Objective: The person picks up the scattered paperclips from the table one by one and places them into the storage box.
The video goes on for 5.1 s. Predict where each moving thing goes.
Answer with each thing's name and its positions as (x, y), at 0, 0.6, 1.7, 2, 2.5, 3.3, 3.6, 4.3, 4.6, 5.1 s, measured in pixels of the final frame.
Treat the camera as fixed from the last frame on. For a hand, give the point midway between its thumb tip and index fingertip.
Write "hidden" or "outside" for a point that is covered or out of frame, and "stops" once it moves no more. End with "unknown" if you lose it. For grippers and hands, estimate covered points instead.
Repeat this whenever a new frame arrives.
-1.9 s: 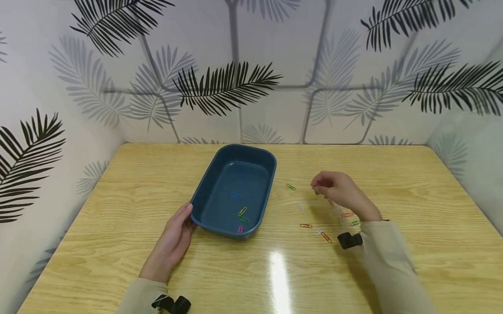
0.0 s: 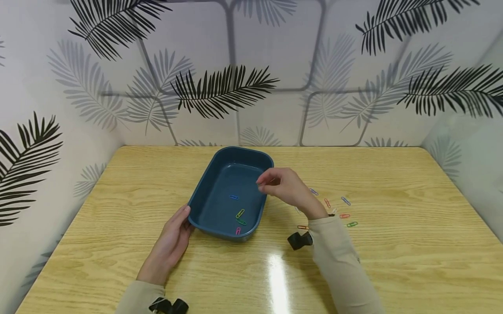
dark green paperclip: (259, 188) (257, 189) (249, 213) stops
right hand: (260, 185) (258, 186) (265, 183) (282, 185) (304, 190) (335, 187) (337, 192) stops

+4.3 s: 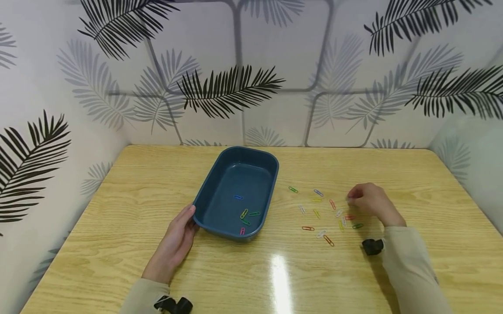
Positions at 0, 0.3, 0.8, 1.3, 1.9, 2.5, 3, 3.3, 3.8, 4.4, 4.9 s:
blue paperclip: (350, 201) (347, 201) (347, 198) (342, 194) (315, 190) (289, 185) (277, 185) (271, 188) (265, 191) (254, 210) (254, 210)
right hand: (342, 197) (340, 196) (340, 194) (335, 189) (311, 184) (287, 178) (277, 179) (271, 184) (265, 186) (264, 186) (271, 186)

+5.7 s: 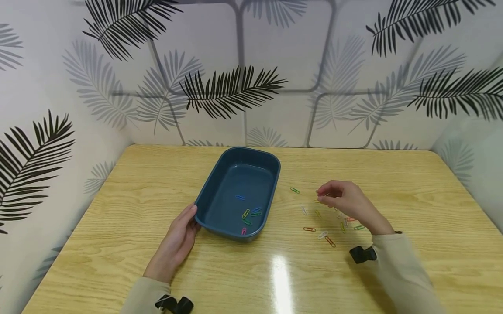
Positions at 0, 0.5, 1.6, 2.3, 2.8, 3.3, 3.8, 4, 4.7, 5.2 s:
white paperclip: (341, 215) (341, 215) (339, 212) (336, 205) (332, 190) (313, 182) (291, 178) (281, 180) (263, 194) (258, 198)
right hand: (314, 193) (327, 193) (331, 207) (331, 200) (327, 187) (309, 179) (289, 175) (280, 177) (262, 189) (259, 192)

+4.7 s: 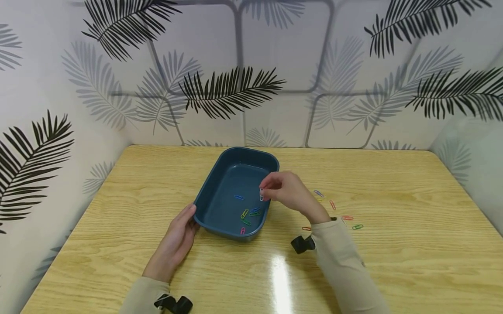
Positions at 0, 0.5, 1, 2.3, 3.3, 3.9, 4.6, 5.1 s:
white paperclip: (262, 194) (257, 198) (255, 199) (249, 213) stops
right hand: (261, 189) (258, 192) (255, 194) (261, 194) (316, 196) (336, 204) (344, 216) (342, 216)

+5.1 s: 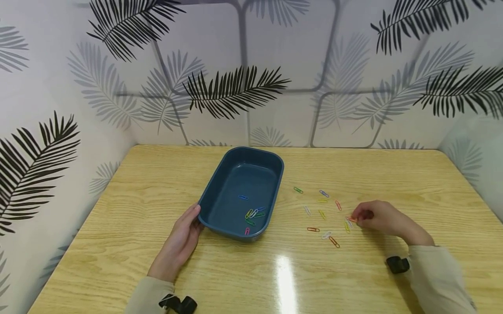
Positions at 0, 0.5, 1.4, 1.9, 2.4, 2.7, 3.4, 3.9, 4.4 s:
green paperclip: (359, 222) (359, 215) (356, 210) (351, 210) (333, 193) (315, 183) (282, 181) (269, 190) (263, 195)
right hand: (348, 217) (353, 208) (349, 206) (343, 206) (325, 186) (311, 179) (281, 177) (269, 187) (264, 191)

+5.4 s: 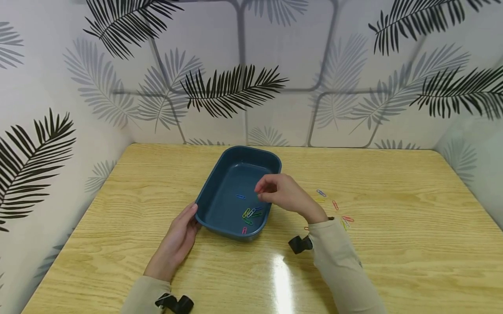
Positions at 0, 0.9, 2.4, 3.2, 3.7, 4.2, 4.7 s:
pinkish red paperclip: (348, 218) (348, 218) (348, 218) (344, 216) (343, 213) (329, 197) (308, 189)
right hand: (259, 192) (278, 190) (337, 207) (337, 213) (337, 207) (323, 195) (304, 185)

